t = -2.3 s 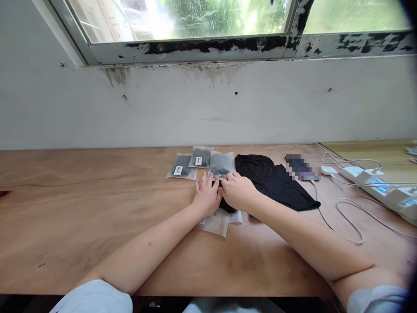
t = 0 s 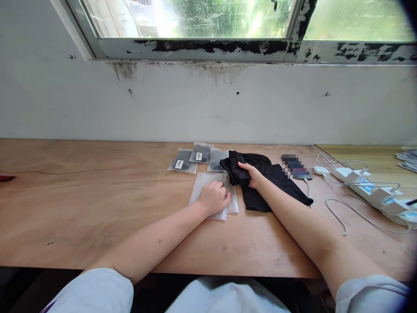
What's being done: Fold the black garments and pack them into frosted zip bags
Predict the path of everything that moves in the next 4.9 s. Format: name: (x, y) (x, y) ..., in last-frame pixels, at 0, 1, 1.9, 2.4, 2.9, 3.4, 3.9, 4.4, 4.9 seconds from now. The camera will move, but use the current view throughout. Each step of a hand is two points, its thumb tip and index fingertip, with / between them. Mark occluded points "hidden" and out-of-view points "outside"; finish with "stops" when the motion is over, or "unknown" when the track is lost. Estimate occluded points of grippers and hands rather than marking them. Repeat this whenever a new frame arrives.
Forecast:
black garment: (236, 168) (232, 181) (236, 199) (231, 199) (223, 201) (220, 203) (215, 207) stops
frosted zip bag: (209, 197) (208, 194) (215, 200) (216, 195) (219, 199) (218, 201) (212, 201) stops
left hand: (229, 194)/(225, 196) (220, 185)/(224, 184) (224, 183)/(225, 190) (224, 184)/(227, 191) (228, 187)/(223, 174) (229, 195)/(224, 178) (224, 195)/(224, 180) (225, 194)/(224, 180) unknown
right hand: (237, 164)/(235, 163) (233, 176)/(229, 175) (223, 188)/(225, 187) (218, 183)/(213, 179) (220, 185)/(217, 185) (232, 183)/(230, 186) (229, 178)/(226, 177) (229, 182)/(227, 185) (226, 182)/(225, 180)

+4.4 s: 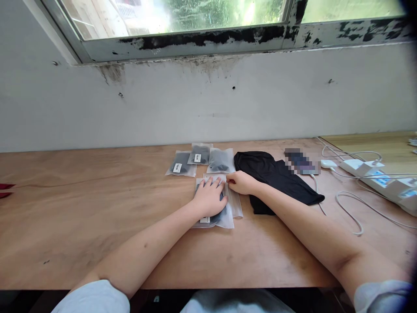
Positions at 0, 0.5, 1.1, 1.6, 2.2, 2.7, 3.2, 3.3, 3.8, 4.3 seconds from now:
black garment: (276, 178) (276, 178) (276, 178) (276, 178) (276, 178) (276, 178) (276, 178) (276, 178) (276, 177) (277, 201)
right hand: (231, 184)/(229, 186) (228, 183)/(226, 181) (226, 184)/(225, 185) (227, 189)/(228, 191) (225, 188)/(222, 177) (226, 208)/(222, 179) (230, 221)/(221, 187) (229, 209)/(222, 186) (243, 179)/(244, 174) (234, 198)/(237, 197)

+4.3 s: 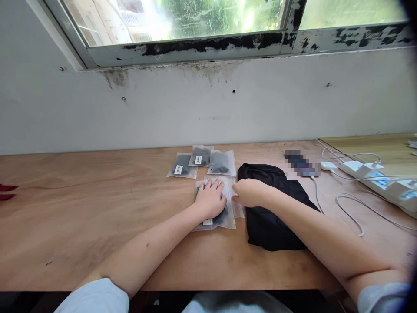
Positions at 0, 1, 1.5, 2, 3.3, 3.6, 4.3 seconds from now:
black garment: (218, 217) (218, 216) (207, 213) hidden (239, 153) stops
frosted zip bag: (216, 206) (213, 206) (209, 214) hidden (239, 155) stops
left hand: (224, 196)/(224, 183) (224, 194)/(223, 183) (213, 179)/(215, 184) (211, 177)/(214, 181) (214, 184)/(218, 184) (219, 189)/(222, 183) (220, 192)/(227, 188)
right hand: (235, 200)/(238, 198) (240, 230)/(240, 229) (212, 243)/(202, 209) unknown

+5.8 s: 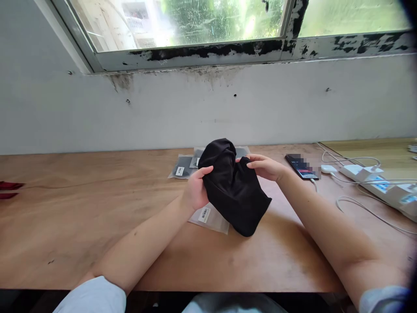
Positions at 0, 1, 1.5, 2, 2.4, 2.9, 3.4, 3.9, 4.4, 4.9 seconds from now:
black garment: (233, 186) (226, 162) (220, 197) (220, 193) (220, 191) (218, 201) (215, 205) (215, 202) (216, 209) (222, 211)
left hand: (214, 168)/(226, 165) (200, 160)/(206, 157) (200, 159)/(196, 153) (248, 235)/(264, 221) (263, 246)/(252, 239) (211, 224)/(200, 229) (218, 180)/(214, 174) (209, 172)/(213, 170) (231, 197)/(225, 178) (229, 196)/(233, 186)
right hand: (247, 166)/(244, 165) (269, 157)/(272, 143) (249, 173)/(238, 162) (239, 174)/(238, 167) (243, 168)/(242, 162) (233, 168)/(229, 151) (233, 169)/(234, 169) (233, 171)/(231, 170) (228, 179)/(233, 182) (231, 171)/(233, 172)

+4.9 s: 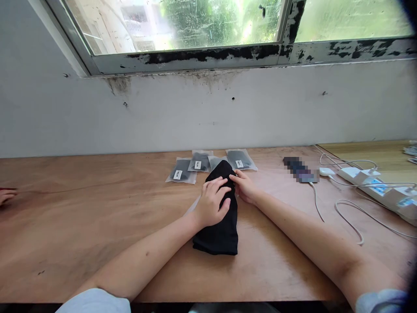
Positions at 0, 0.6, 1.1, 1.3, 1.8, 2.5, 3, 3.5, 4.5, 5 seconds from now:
black garment: (220, 217) (242, 186) (241, 187) (236, 191) (240, 191) (222, 191) (232, 201) (232, 200) (236, 185) (238, 195)
frosted zip bag: (193, 206) (193, 206) (193, 206) (193, 206) (193, 206) (193, 206) (193, 206) (193, 206) (204, 202) (212, 205)
left hand: (228, 201)/(232, 190) (226, 203)/(231, 193) (221, 190)/(224, 189) (220, 191)/(222, 179) (229, 205)/(237, 200) (228, 210)/(230, 211) (223, 197)/(228, 188) (219, 190)/(220, 192) (220, 201)/(221, 204) (221, 191)/(225, 193)
right hand: (230, 175)/(232, 176) (256, 155)/(260, 158) (254, 174)/(254, 170) (251, 199)/(248, 197) (245, 190)/(244, 181) (229, 203)/(227, 200) (228, 195)/(231, 198) (226, 205)/(228, 192) (237, 181)/(231, 178) (235, 190)/(230, 188)

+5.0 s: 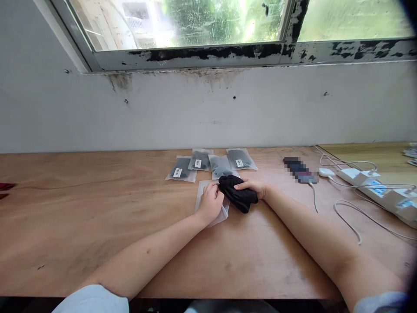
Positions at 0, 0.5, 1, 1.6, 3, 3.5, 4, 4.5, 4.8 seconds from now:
black garment: (237, 194) (242, 208) (236, 210) (228, 212) (221, 222) (221, 224) (220, 225) (216, 205) (213, 202)
frosted zip bag: (211, 203) (216, 211) (217, 211) (222, 209) (217, 214) (217, 214) (216, 214) (216, 212) (216, 208)
left hand: (220, 190)/(225, 192) (229, 201)/(230, 206) (228, 195)/(229, 202) (234, 201)/(226, 183) (232, 208)/(228, 190) (227, 201)/(228, 190) (228, 200)/(230, 192) (211, 185)/(220, 187) (204, 178)/(207, 176)
right hand: (235, 188)/(230, 186) (229, 202)/(225, 200) unknown

